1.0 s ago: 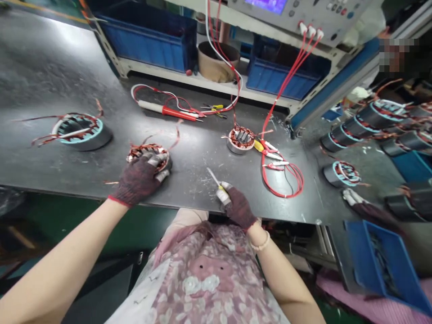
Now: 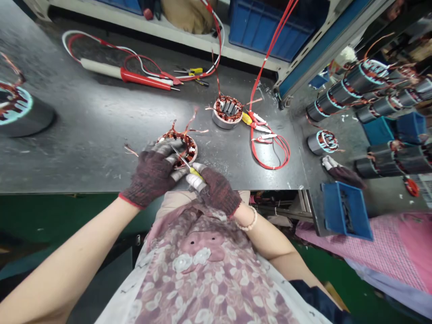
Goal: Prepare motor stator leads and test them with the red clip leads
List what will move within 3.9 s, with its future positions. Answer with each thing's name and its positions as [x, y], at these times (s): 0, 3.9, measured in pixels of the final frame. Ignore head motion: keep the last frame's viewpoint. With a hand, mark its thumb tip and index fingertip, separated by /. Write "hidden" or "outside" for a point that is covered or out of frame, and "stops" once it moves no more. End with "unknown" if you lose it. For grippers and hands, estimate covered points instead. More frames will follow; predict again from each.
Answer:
copper-wound motor stator: [179, 151] [196, 151]
yellow-handled screwdriver: [191, 168] [216, 161]
left hand: [181, 170]/[177, 155] [211, 167]/[198, 163]
right hand: [190, 179]/[188, 167] [211, 168]/[210, 162]

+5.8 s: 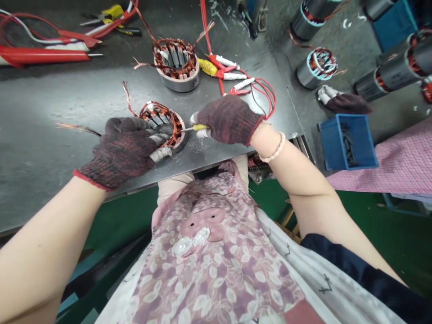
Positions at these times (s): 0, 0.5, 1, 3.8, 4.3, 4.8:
copper-wound motor stator: [163, 128] [163, 131] [163, 135] [146, 131] [150, 130] [151, 132]
yellow-handled screwdriver: hidden [205, 140] [168, 121] [194, 125] [189, 159] [196, 162]

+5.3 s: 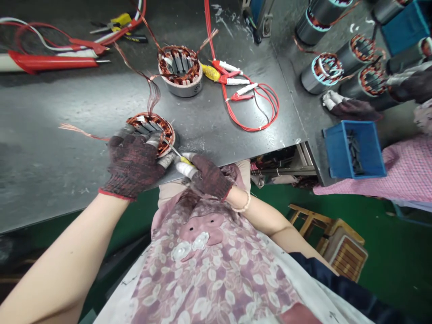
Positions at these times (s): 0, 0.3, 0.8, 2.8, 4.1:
copper-wound motor stator: [151, 137] [153, 139] [153, 137] [165, 150] [167, 152]
yellow-handled screwdriver: [182, 158] [193, 169] [189, 166] [210, 124] [210, 122]
left hand: [170, 156]/[159, 137] [171, 157]/[160, 134] [170, 157]/[161, 137] [169, 136]/[171, 119] [176, 139]/[172, 127]
right hand: [177, 166]/[175, 157] [188, 177]/[184, 163] [187, 177]/[182, 162] [194, 123]/[189, 134] [187, 119]/[189, 137]

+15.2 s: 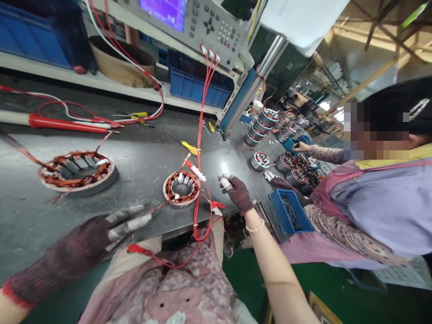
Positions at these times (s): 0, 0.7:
yellow-handled screwdriver: [185, 144] [200, 151]
left hand: [121, 234]/[144, 219] [159, 205]/[178, 194]
right hand: [223, 178]/[217, 177] [196, 167]/[198, 160]

